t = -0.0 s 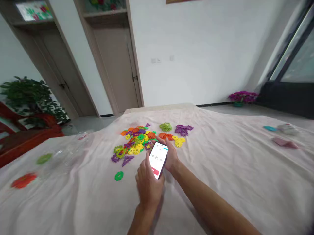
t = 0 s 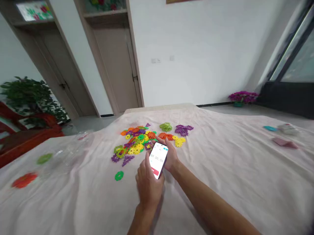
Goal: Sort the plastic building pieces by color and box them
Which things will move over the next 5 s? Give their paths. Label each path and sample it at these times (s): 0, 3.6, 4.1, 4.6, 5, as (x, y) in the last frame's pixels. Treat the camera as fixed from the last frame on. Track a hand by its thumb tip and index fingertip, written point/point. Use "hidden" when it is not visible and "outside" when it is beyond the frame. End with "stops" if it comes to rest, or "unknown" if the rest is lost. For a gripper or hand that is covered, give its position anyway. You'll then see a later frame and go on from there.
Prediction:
pile of colorful plastic building pieces: (140, 142) (140, 142) (140, 142) (148, 139) (154, 141)
right hand: (164, 138)/(157, 138) (171, 153)/(168, 150) (167, 154)/(165, 152) (178, 137)/(179, 134) (177, 130)/(175, 134)

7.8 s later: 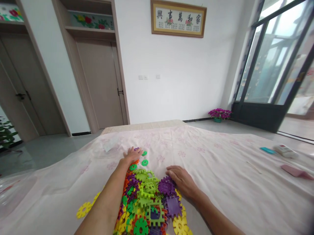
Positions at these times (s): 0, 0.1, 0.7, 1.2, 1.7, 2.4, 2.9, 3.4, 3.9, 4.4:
pile of colorful plastic building pieces: (147, 202) (148, 203) (138, 229) (136, 232) (139, 226) (132, 214) (132, 226) (137, 222) outside outside
left hand: (144, 150)/(142, 148) (146, 152)/(144, 150) (100, 223)/(107, 195) outside/(108, 212) outside (111, 176)/(107, 170) (122, 179)/(129, 177) unknown
right hand: (170, 171)/(165, 174) (170, 171)/(166, 174) (170, 173)/(166, 173) (164, 176)/(159, 179) (162, 185)/(164, 189) (157, 160)/(156, 168) (140, 172)/(134, 171) (169, 201)/(164, 186) (165, 187)/(157, 183) (151, 186)/(139, 188)

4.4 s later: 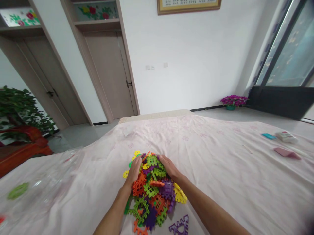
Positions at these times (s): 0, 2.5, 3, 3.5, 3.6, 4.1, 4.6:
pile of colorful plastic building pieces: (151, 187) (147, 178) stops
clear plastic box: (129, 131) (129, 131) (129, 131) (129, 131) (129, 131) (129, 131) (120, 141)
left hand: (141, 160)/(145, 155) (153, 191)/(160, 178) (155, 192)/(159, 179) (140, 162)/(142, 155) (134, 152)/(135, 146) (134, 141)/(133, 134) (122, 151)/(121, 150)

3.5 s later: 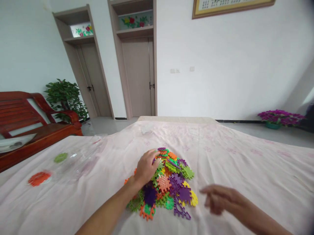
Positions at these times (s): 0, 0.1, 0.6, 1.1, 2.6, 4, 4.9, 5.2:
pile of colorful plastic building pieces: (162, 181) (160, 181) (160, 181) (160, 181) (148, 186) (150, 185) stops
clear plastic box: (146, 130) (146, 130) (146, 130) (139, 136) (109, 156) stops
left hand: (158, 160)/(160, 154) (152, 150)/(153, 144) (151, 139)/(151, 132) (140, 146)/(139, 146) (120, 183)/(120, 170) (144, 199)/(134, 169) (146, 151)/(143, 148) (147, 144)/(147, 140)

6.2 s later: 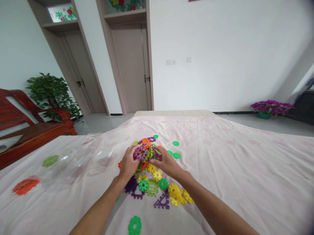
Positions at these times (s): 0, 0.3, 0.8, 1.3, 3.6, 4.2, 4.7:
pile of colorful plastic building pieces: (148, 166) (148, 166) (147, 171) (151, 167) (155, 171) (158, 177) (155, 175)
left hand: (139, 156)/(141, 146) (136, 155)/(136, 148) (136, 143)/(136, 140) (152, 130)/(151, 131) (150, 137)/(151, 141) (158, 149)/(160, 146) unknown
right hand: (153, 160)/(154, 147) (166, 150)/(166, 146) (174, 142)/(172, 143) (182, 146)/(175, 148) (180, 153)/(174, 152) (182, 153)/(177, 148) (176, 153)/(174, 148)

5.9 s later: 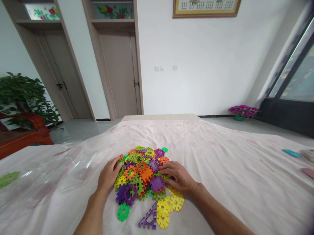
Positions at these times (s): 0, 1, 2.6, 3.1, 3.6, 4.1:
black-framed eyeglasses: hidden hidden (182, 170) (239, 145) (288, 171) (288, 171)
right hand: (166, 180)/(159, 176) (184, 154)/(184, 147) (196, 156)/(192, 157) (246, 153)/(249, 159) (291, 169)/(283, 174) (172, 167)/(165, 160)

